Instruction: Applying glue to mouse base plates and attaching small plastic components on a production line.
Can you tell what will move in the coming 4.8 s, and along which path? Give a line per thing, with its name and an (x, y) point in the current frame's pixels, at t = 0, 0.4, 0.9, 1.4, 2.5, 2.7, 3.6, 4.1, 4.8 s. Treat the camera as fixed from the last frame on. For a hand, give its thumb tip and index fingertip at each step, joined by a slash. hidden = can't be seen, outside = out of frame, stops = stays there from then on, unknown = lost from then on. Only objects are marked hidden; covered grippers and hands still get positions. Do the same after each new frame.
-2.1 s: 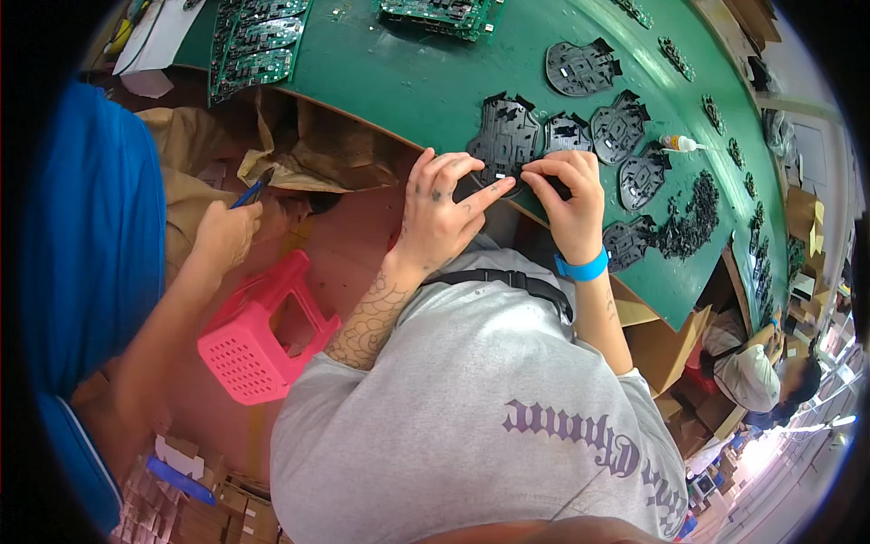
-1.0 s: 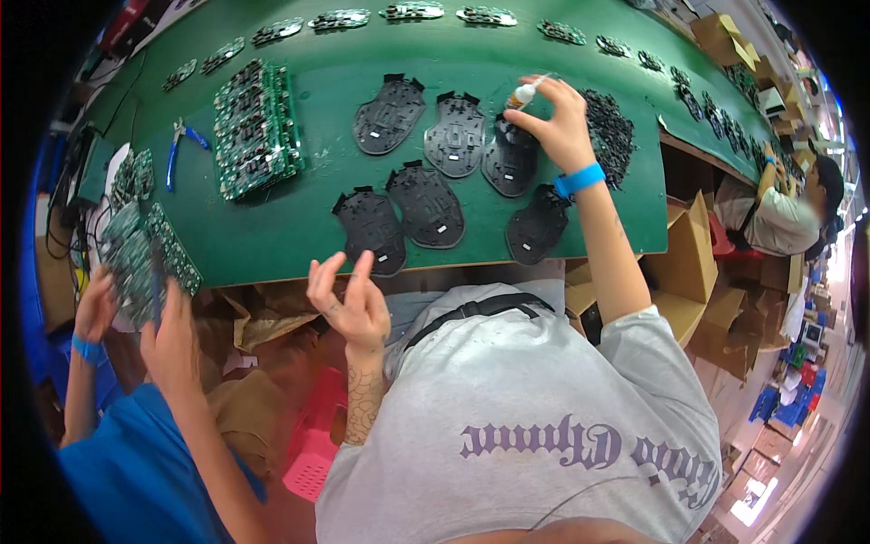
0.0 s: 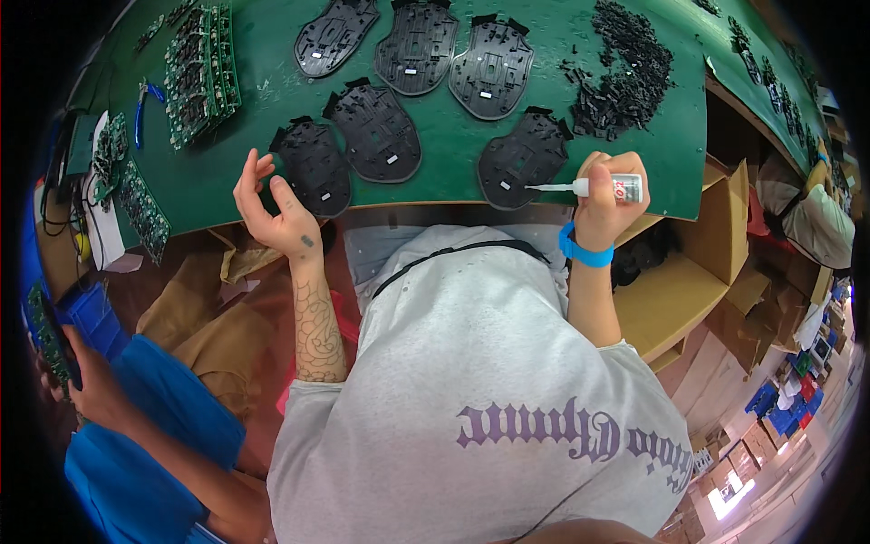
small white glue bottle: (610, 189) (595, 198) (611, 181) (587, 84) (480, 14) (477, 18) hidden hidden (431, 95)
left hand: (273, 177)/(251, 149) (276, 175)/(249, 151) (275, 172)/(249, 148) (281, 176)/(257, 154) (286, 180)/(271, 155) (286, 180)/(273, 155) (295, 179)/(302, 161) stops
right hand: (586, 160)/(600, 176) (564, 170)/(583, 187) (596, 152)/(600, 166) (551, 57)/(576, 79) (430, 14)/(472, 25) (429, 17)/(469, 28) outside (286, 5)/outside (383, 110)/(434, 102)

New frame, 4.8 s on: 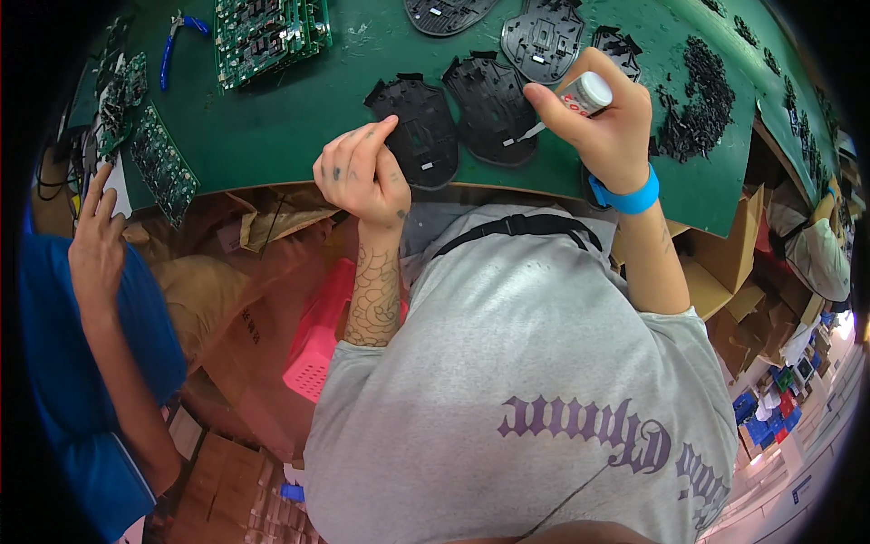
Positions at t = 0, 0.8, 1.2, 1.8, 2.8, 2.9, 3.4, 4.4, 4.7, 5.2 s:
small white glue bottle: (579, 98) (519, 88) (466, 111) (588, 33) (658, 15) stops
black mouse base plate: (416, 131) (416, 131) (416, 131) (416, 131) (416, 131) (416, 131) (379, 123) (725, 105) (723, 128) (781, 116)
left hand: (378, 137)/(390, 118) (382, 137)/(394, 114) (385, 137)/(397, 115) (369, 279)/(370, 287) (364, 119)/(342, 81) (367, 119)/(341, 81) (335, 110)/(309, 81) (679, 81)/(691, 35) (690, 103)/(701, 52) (450, 38)/(446, 1)
right hand: (524, 96)/(570, 102) (459, 98)/(508, 98) (413, 132)/(453, 106) (577, 40)/(583, 15) (709, 84)/(706, 76) (702, 89)/(700, 80) (663, 107)/(668, 102) (689, 112)/(700, 99) (710, 125)/(707, 111) (779, 115)/(775, 122)

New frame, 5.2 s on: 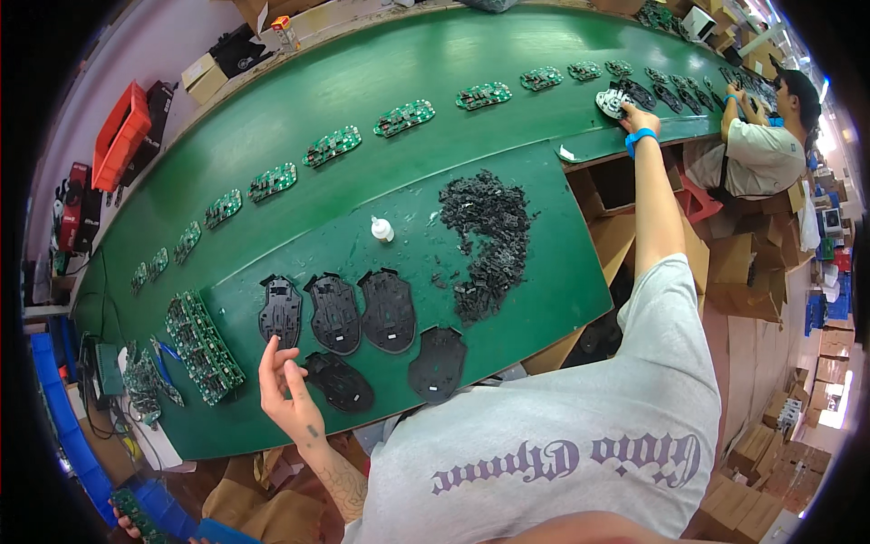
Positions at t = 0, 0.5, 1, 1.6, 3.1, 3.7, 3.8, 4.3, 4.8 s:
black mouse base plate: (333, 313) (333, 313) (338, 316) (325, 378) (407, 332) (448, 302) (500, 191) (575, 105) (576, 108)
left hand: (289, 360)/(275, 335) (301, 315)/(295, 287) (324, 297)/(309, 278) (306, 356)/(278, 339) (403, 323)/(377, 292) (418, 326)/(390, 286) (404, 330)/(379, 289) (423, 368)/(425, 346) (443, 348)/(442, 317)
right hand: (618, 99)/(622, 107) (612, 103)/(618, 118) (530, 222)/(533, 221) (453, 276)/(453, 267) (452, 299)/(448, 288) (468, 268)/(460, 250) (523, 178)/(521, 163) (583, 98)/(592, 97) (594, 126)/(599, 119)

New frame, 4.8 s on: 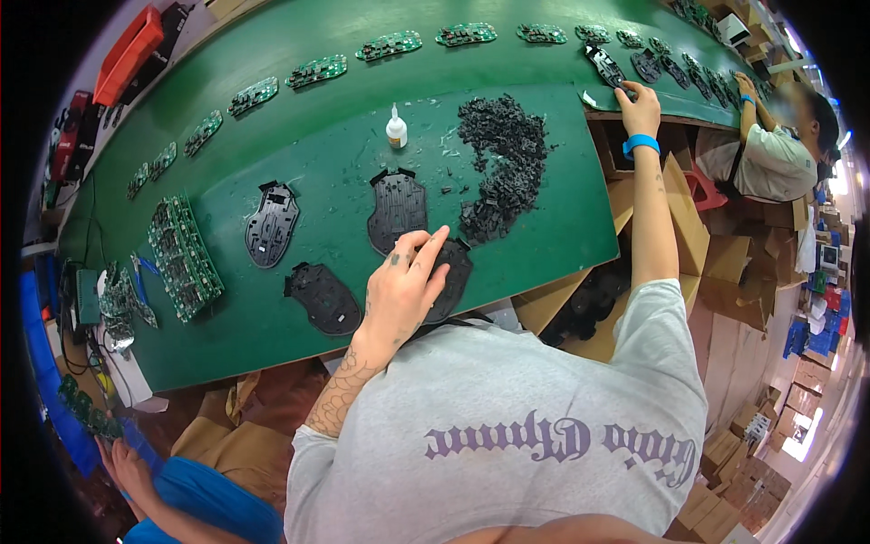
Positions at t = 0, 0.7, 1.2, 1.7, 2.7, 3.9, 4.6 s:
black mouse base plate: (606, 68) (587, 71) stops
black mouse base plate: (446, 279) (439, 284) (405, 278) (393, 272) (372, 254) (577, 55) (548, 65)
left hand: (442, 269)/(448, 233) (428, 271)/(429, 241) (393, 276)/(373, 250) (379, 269)/(355, 227) (374, 245)/(355, 201) (320, 266)/(295, 225) (396, 200)/(390, 169)
right hand: (621, 89)/(626, 84) (537, 175)/(534, 165) (483, 205)/(482, 197) (477, 215)/(479, 209) (427, 236)/(427, 227) (584, 57)/(592, 59) (513, 140)/(512, 132)

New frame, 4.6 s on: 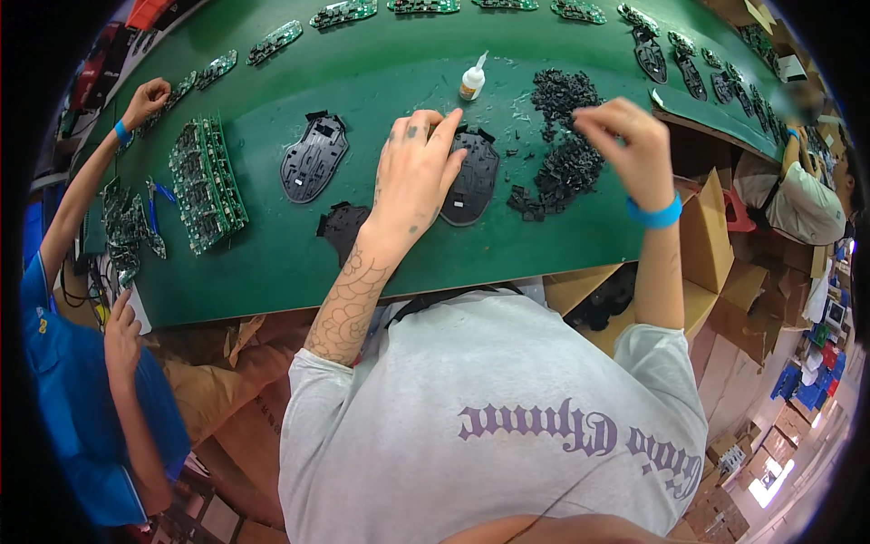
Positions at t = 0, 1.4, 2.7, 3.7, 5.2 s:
black mouse base plate: (343, 231) (343, 231) (343, 231) (343, 231) (395, 230)
black mouse base plate: (466, 175) (468, 187) (626, 65) (629, 45) (629, 45)
left hand: (456, 153)/(457, 120) (443, 172)/(441, 142) (506, 24)/(524, 1) outside (383, 207)/(367, 181)
right hand: (589, 120)/(589, 112) (496, 193)/(501, 173) (631, 56)/(634, 52) (640, 46)/(645, 38) (546, 187)/(549, 180)

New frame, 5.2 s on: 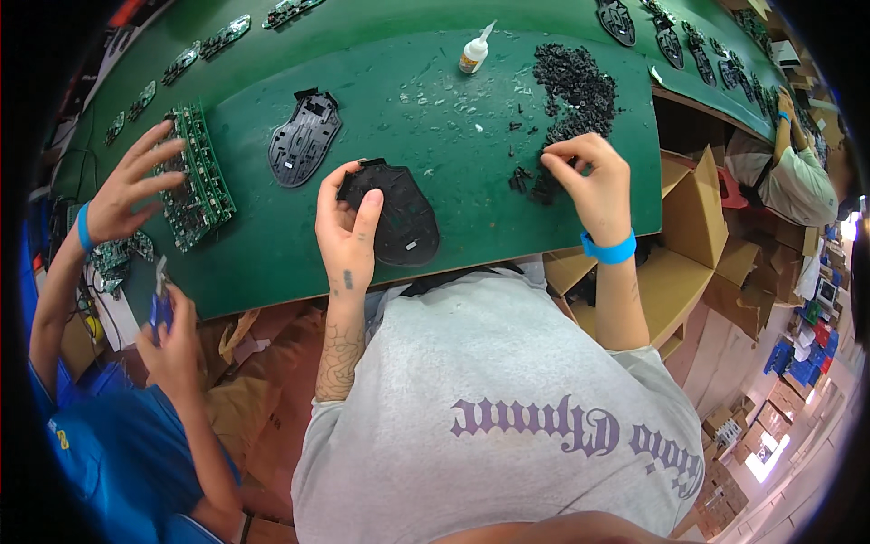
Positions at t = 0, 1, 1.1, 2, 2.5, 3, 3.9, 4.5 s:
black mouse base plate: (393, 214) (406, 208) (407, 209) (461, 183) (559, 86) (571, 18) (589, 16) (589, 16)
black mouse base plate: (303, 137) (303, 137) (303, 137) (303, 137) (303, 137) (307, 139) (353, 193) (409, 198)
left hand: (378, 190)/(358, 163) (388, 185)/(370, 157) (389, 186)/(371, 157) (457, 170)/(435, 130) (443, 137)/(415, 81) (280, 138)/(257, 112) (359, 171)/(346, 158) (409, 174)/(392, 148)
right hand: (547, 162)/(550, 154) (529, 197)/(532, 191) (534, 194)/(537, 189) (495, 192)/(496, 184) (583, 82)/(582, 66) (586, 16)/(597, 25) (536, 167)/(535, 157) (531, 181)/(532, 172)

